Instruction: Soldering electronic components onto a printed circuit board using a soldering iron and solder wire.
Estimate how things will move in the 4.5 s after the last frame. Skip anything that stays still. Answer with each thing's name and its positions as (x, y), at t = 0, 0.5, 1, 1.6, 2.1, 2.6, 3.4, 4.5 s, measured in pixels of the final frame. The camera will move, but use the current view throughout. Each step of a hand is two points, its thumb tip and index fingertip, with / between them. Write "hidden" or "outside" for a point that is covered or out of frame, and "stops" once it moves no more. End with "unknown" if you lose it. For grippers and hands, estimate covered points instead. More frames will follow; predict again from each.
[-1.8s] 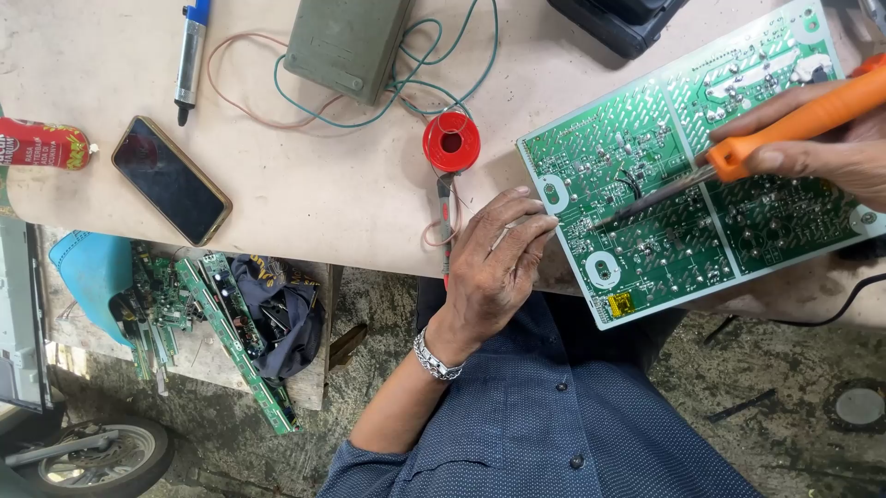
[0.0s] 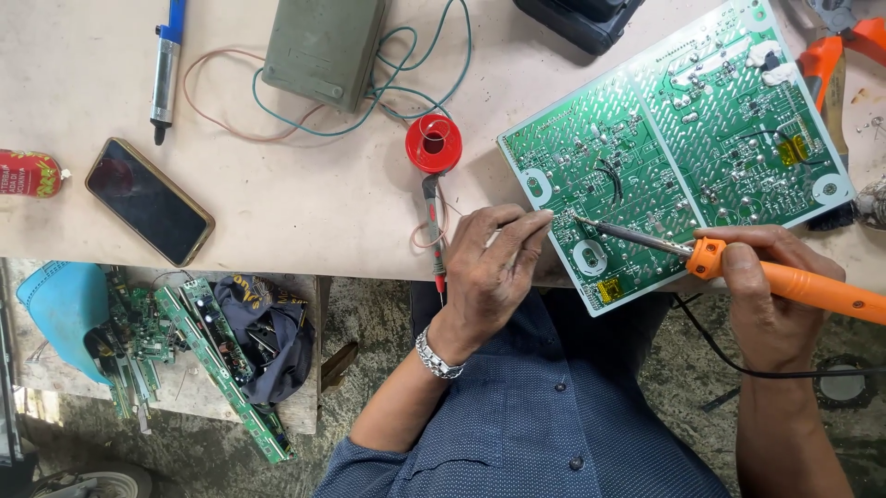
orange soldering iron: (755, 271) (792, 263) (757, 282) (709, 307) (711, 304) (708, 302) stops
solder wire strand: (454, 209) (411, 192) (422, 205) (449, 215) stops
left hand: (545, 225)/(546, 211) (509, 228)/(509, 216) (538, 232)/(545, 220) (534, 241)/(536, 227) stops
right hand: (732, 244)/(710, 236) (817, 244)/(785, 245) (837, 447)/(832, 441) (703, 284)/(685, 272) (709, 276)/(686, 274) (705, 276)/(686, 272) stops

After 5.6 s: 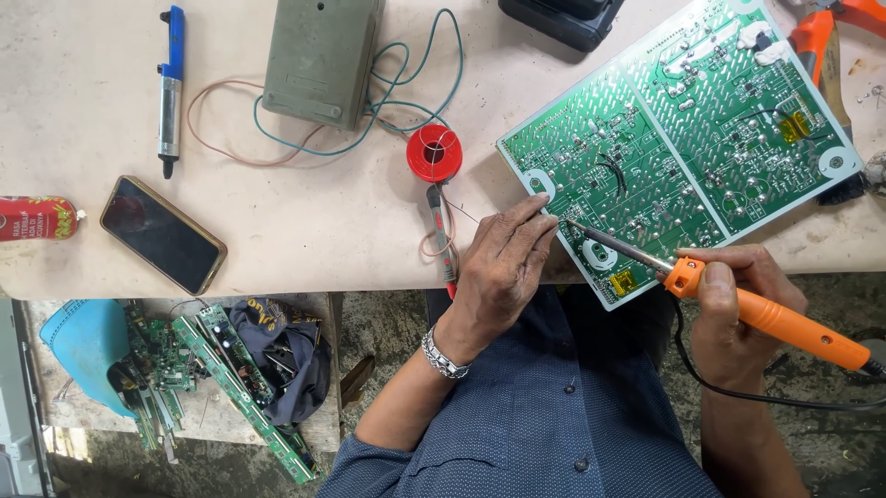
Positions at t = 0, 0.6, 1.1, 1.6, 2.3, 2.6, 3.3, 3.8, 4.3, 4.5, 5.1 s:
orange soldering iron: (720, 293) (720, 292) (713, 306) (716, 298) (742, 196) (743, 191) (739, 185) (736, 177) (737, 176) (738, 177) (762, 170)
solder wire strand: (467, 214) (443, 201) (457, 204) (456, 207) (458, 209) (459, 207) (459, 208) (460, 208) (461, 209) (458, 209) (445, 215)
left hand: (554, 232)/(554, 215) (532, 218)/(536, 206) (543, 227)/(550, 208) (543, 231)/(550, 212) (543, 230)/(550, 212) (545, 230)/(552, 212) (546, 231)/(552, 213) (547, 231)/(556, 212) (548, 232)/(557, 215) (549, 230)/(554, 214) (527, 234)/(537, 218)
right hand: (713, 272)/(693, 263) (714, 270)/(693, 261) (715, 286)/(695, 272) (712, 273)/(697, 267) (717, 168)/(705, 187) (715, 165)/(704, 186) (712, 162)/(701, 181) (710, 156)/(706, 178) (709, 154)/(704, 176) (708, 154)/(706, 175) (755, 137)/(730, 159)

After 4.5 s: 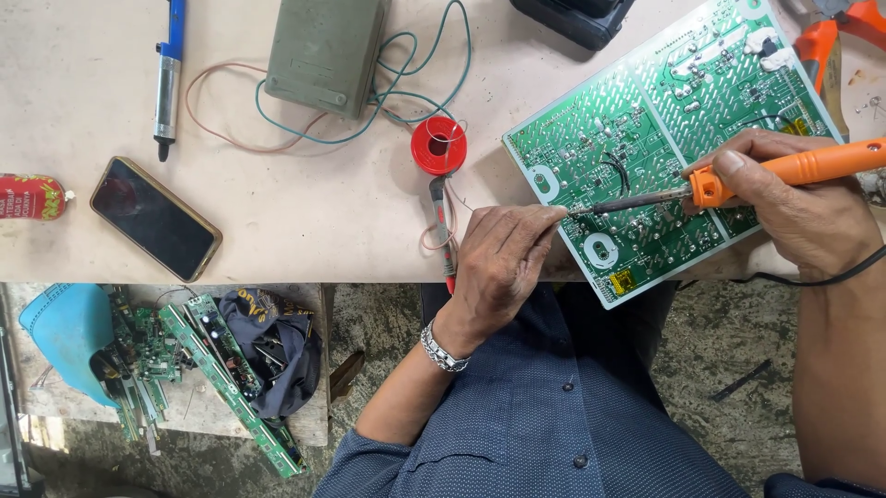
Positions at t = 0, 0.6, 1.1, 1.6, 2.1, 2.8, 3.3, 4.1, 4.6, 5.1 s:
orange soldering iron: (742, 180) (766, 174) (748, 181) (748, 179) (742, 176) (743, 177) (744, 178) (752, 175) hidden hidden
solder wire strand: (464, 202) (451, 208) (470, 203) (472, 203) (468, 204) (470, 205) (471, 205) (436, 201) (425, 194) (424, 163)
left hand: (555, 226)/(561, 210) (532, 229)/(543, 213) (560, 228)/(565, 210) (561, 228)/(567, 210) (558, 229)/(562, 214) (561, 229)/(566, 211) (562, 229)/(567, 211) (530, 222)/(533, 213) (525, 213)/(528, 205) (531, 183)/(540, 175)
right hand: (714, 156)/(710, 177) (760, 141)/(734, 162) (729, 157)/(715, 176) (722, 156)/(713, 179) (718, 148)/(709, 180) (718, 156)/(715, 178) (719, 156)/(713, 176) (730, 147)/(716, 169) unknown

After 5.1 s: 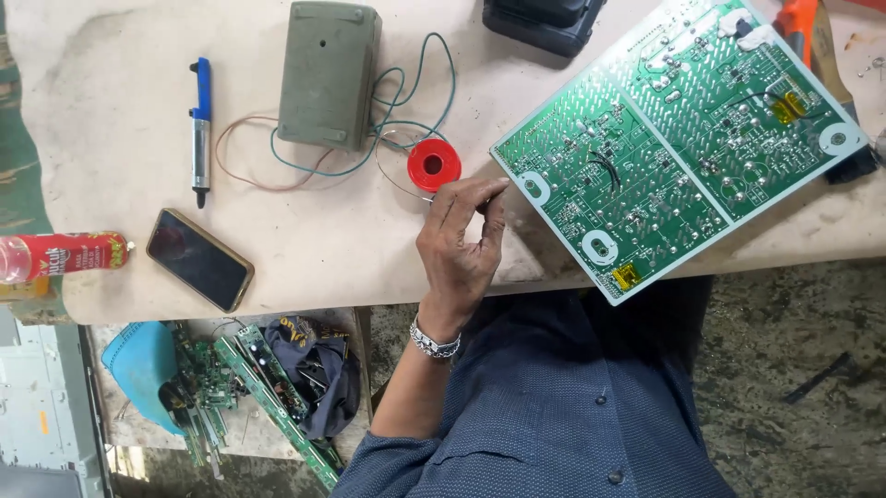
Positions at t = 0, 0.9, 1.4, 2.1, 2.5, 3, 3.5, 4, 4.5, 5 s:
orange soldering iron: hidden (832, 174) (809, 300) (768, 337) (761, 334) (753, 339) (753, 340) (751, 339) (762, 346) (749, 350)
solder wire strand: (396, 185) (460, 178) (483, 224) (505, 195) (506, 196) (505, 195) (508, 193) (494, 198) (502, 197) (508, 196)
left hand: (498, 192)/(503, 184) (531, 171)/(536, 160) (580, 249)/(591, 227) (616, 239)/(621, 216) (618, 238)/(622, 218) (617, 237)/(623, 220) (618, 237)/(626, 221) (609, 236)/(614, 220) (613, 241)/(621, 225) (618, 247)/(627, 231)
right hand: (883, 146)/(854, 141) (863, 157)/(837, 132) (820, 285)/(804, 254) (775, 318)/(756, 292) (768, 316)/(746, 291) (758, 320)/(743, 295) (759, 320)/(741, 297) (758, 320)/(740, 299) (771, 327)/(757, 300) (756, 333)/(744, 309)

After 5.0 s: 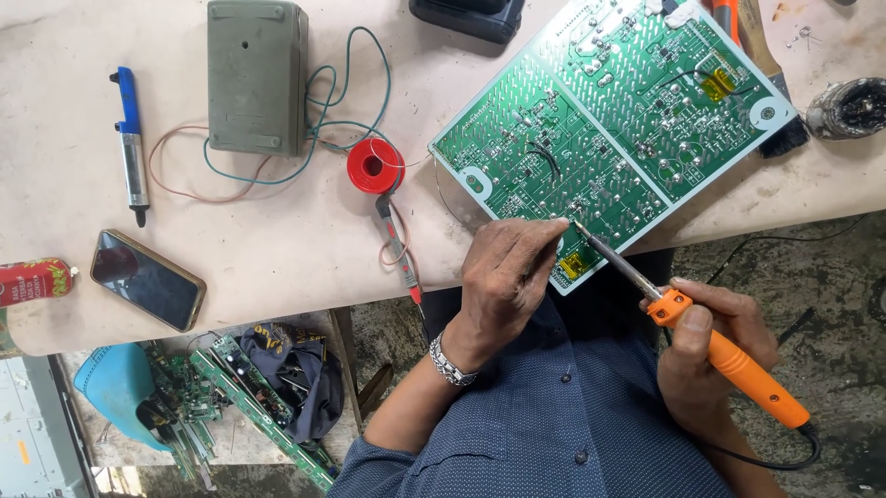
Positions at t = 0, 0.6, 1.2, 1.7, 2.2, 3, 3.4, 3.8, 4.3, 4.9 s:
orange soldering iron: (692, 329) (690, 328) (699, 327) (737, 278) (727, 274) (729, 276) (733, 275) (727, 272) (726, 275) (737, 277)
solder wire strand: (442, 196) (444, 195) (422, 194) (441, 120) (444, 117) (442, 117) (445, 115) (449, 113) (436, 114) (446, 115)
left hand: (557, 239)/(562, 223) (558, 237)/(564, 221) (534, 213)/(533, 193) (583, 186)/(590, 157) (584, 184)/(590, 159) (580, 186)/(587, 165) (584, 184)/(590, 163) (590, 184)/(597, 160) (576, 183)/(583, 162) (578, 189)/(588, 164)
right hand: (697, 312)/(687, 288) (693, 311)/(685, 288) (706, 309)/(692, 283) (744, 257)/(732, 236) (733, 255)/(720, 235) (737, 257)/(724, 237) (741, 256)/(726, 236) (734, 253)/(721, 235) (734, 254)/(721, 235) (742, 260)/(730, 237)

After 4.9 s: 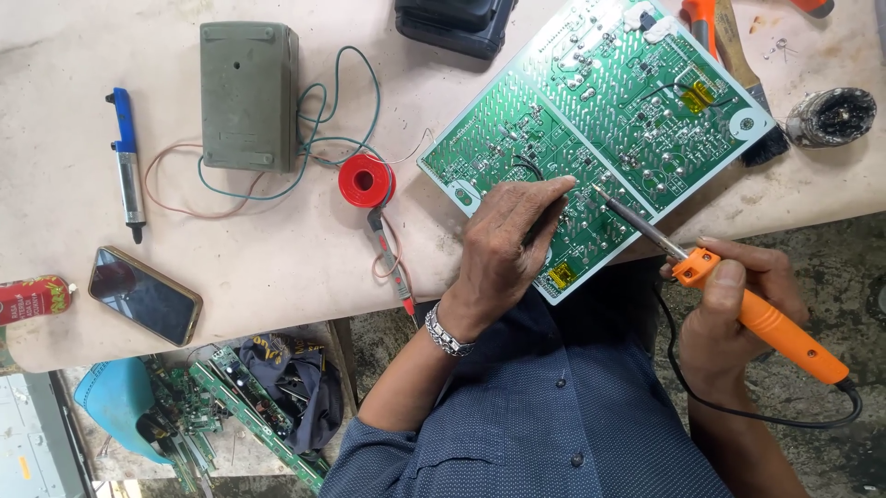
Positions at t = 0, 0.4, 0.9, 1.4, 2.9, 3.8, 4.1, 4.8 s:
orange soldering iron: (721, 286) (708, 283) (705, 285) (702, 297) (723, 322) (680, 318) stops
solder wire strand: (431, 134) (434, 133) (434, 132) (423, 144) (397, 225) (426, 188) stops
left hand: (562, 203)/(570, 180) (566, 202)/(574, 179) (564, 203)/(572, 181) (541, 223)/(547, 199) (484, 251)/(482, 240) (526, 252)/(521, 241) (528, 252)/(522, 240) (515, 252)/(509, 237)
right hand: (725, 269)/(713, 247) (718, 264)/(701, 246) (710, 264)/(698, 247) (706, 276)/(693, 256) (729, 302)/(708, 279) (680, 295)/(663, 279) (678, 298)/(660, 279) (674, 301)/(659, 283)

